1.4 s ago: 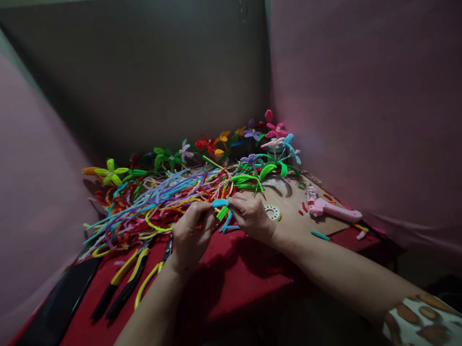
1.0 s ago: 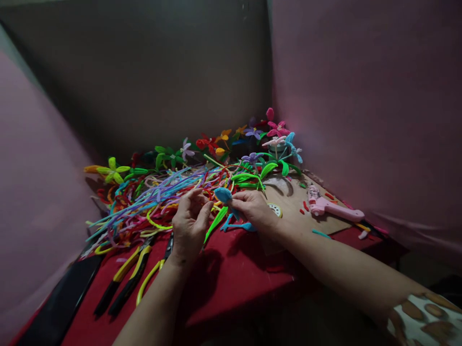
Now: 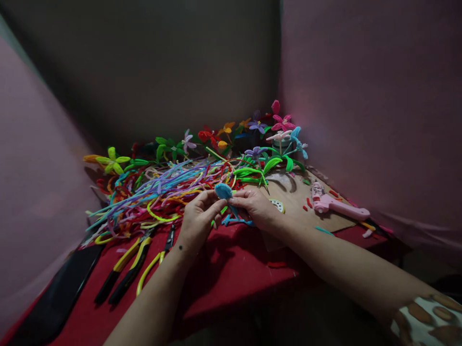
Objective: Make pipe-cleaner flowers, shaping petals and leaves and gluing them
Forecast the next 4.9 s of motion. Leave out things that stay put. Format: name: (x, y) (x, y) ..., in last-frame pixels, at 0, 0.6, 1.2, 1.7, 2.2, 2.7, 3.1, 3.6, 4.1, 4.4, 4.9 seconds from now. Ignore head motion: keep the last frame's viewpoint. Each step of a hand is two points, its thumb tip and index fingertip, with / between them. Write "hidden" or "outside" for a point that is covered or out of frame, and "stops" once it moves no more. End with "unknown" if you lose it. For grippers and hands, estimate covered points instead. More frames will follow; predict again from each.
blue pipe-cleaner petal: (224, 192) (221, 197) (224, 194) (224, 194) (222, 195) (220, 197) (218, 196) (224, 202) (228, 204) (217, 196) (216, 197)
blue pipe-cleaner petal: (245, 222) (245, 222) (245, 222) (245, 222) (245, 222) (245, 222) (245, 222) (245, 222) (245, 222) (245, 222) (250, 207)
left hand: (226, 200)/(225, 198) (223, 202)/(223, 202) (226, 201)/(225, 203) (227, 201)/(225, 202) (225, 206)/(227, 203) (225, 205)/(227, 207) (226, 202)/(223, 209) (221, 209)/(221, 215) (225, 211)/(223, 218) (221, 205)/(216, 212) (224, 205)/(215, 214)
right hand: (227, 200)/(232, 208) (223, 206)/(225, 216) (225, 204)/(228, 215) (225, 205)/(229, 215) (225, 206)/(227, 216) (225, 208)/(230, 217) (225, 203)/(223, 194) (230, 198)/(223, 199) (235, 197)/(230, 202) (242, 186)/(238, 181) (237, 217)/(238, 222)

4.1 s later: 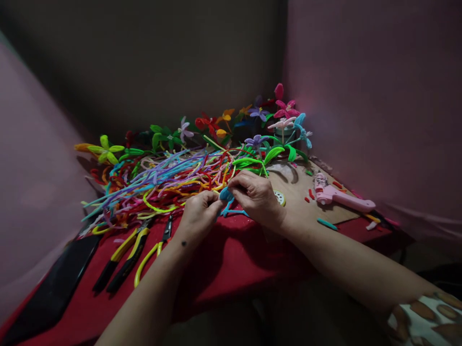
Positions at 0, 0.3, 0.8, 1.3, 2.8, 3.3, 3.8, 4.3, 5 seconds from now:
blue pipe-cleaner petal: (226, 195) (214, 187) (214, 188) (239, 212) stops
blue pipe-cleaner petal: (227, 208) (227, 208) (227, 208) (227, 208) (219, 185) (218, 183) (215, 189) (219, 187) (197, 180)
blue pipe-cleaner petal: (244, 212) (244, 212) (249, 197) (253, 186) (238, 176) (244, 196) stops
pink hot glue gun: (337, 197) (337, 197) (337, 197) (337, 197) (337, 197) (337, 197) (329, 191) (368, 167) (241, 149)
left hand: (223, 203)/(220, 210) (219, 196)/(213, 203) (222, 196)/(212, 206) (242, 222)/(238, 218) (228, 196)/(219, 192) (228, 196)/(225, 194) (230, 199)/(226, 198) (228, 193)/(227, 198) (209, 185)/(209, 195)
right hand: (234, 188)/(228, 192) (241, 176)/(237, 171) (235, 209)/(236, 213) (249, 172)/(240, 163) (242, 190)/(243, 181) (266, 194)/(264, 196) (338, 197)/(332, 186) (356, 189)/(353, 182) (246, 165)/(240, 166)

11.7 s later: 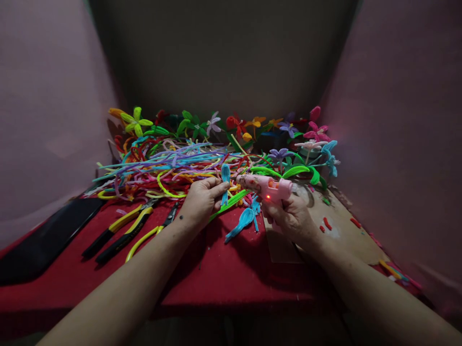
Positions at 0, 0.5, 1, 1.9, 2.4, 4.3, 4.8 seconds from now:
pink hot glue gun: hidden (268, 188) (269, 187) (269, 186) hidden hidden (327, 221)

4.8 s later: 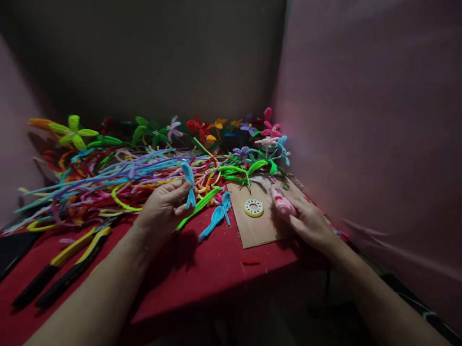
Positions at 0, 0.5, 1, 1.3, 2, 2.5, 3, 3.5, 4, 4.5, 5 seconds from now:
blue pipe-cleaner petal: (188, 174) (190, 175) (192, 176) (181, 174) (187, 177) (198, 181) (204, 185) stops
blue pipe-cleaner petal: (226, 201) (226, 201) (226, 201) (227, 199) (231, 196) (215, 184) (216, 186) (216, 187) (214, 187) (212, 187) (210, 187)
pink hot glue gun: (283, 204) (300, 206) (306, 212) stops
left hand: (196, 185)/(192, 193) (198, 187)/(194, 191) (197, 188)/(191, 197) (193, 184)/(184, 192) (196, 186)/(188, 193) (202, 192)/(201, 194) (207, 194)/(202, 200) (208, 195)/(201, 202) stops
right hand: (284, 211)/(279, 205) (307, 214)/(301, 208) (254, 215)/(245, 212) (224, 207)/(220, 211) (236, 192)/(233, 193) (211, 179)/(217, 186) (216, 181)/(216, 191) (216, 182)/(213, 192) (215, 182)/(212, 193) (211, 181)/(210, 192) (210, 182)/(211, 194)

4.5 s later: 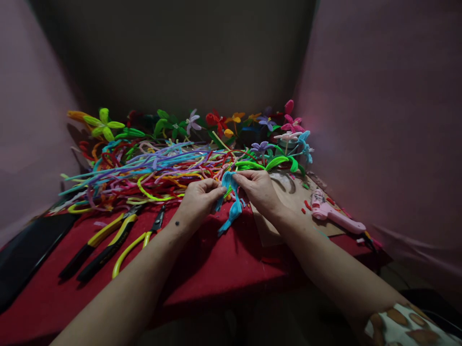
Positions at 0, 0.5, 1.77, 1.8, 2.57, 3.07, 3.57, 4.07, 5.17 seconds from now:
blue pipe-cleaner petal: (232, 181) (231, 181) (228, 177) (228, 177) (225, 176) (222, 179) (223, 184) (223, 185) (227, 185)
right hand: (233, 175)/(231, 186) (231, 175)/(231, 188) (225, 185)/(230, 187) (225, 185)/(230, 187) (222, 186)/(228, 195) (224, 192)/(221, 196) (228, 193)/(226, 201) (226, 190)/(229, 184) (232, 192)/(233, 187)

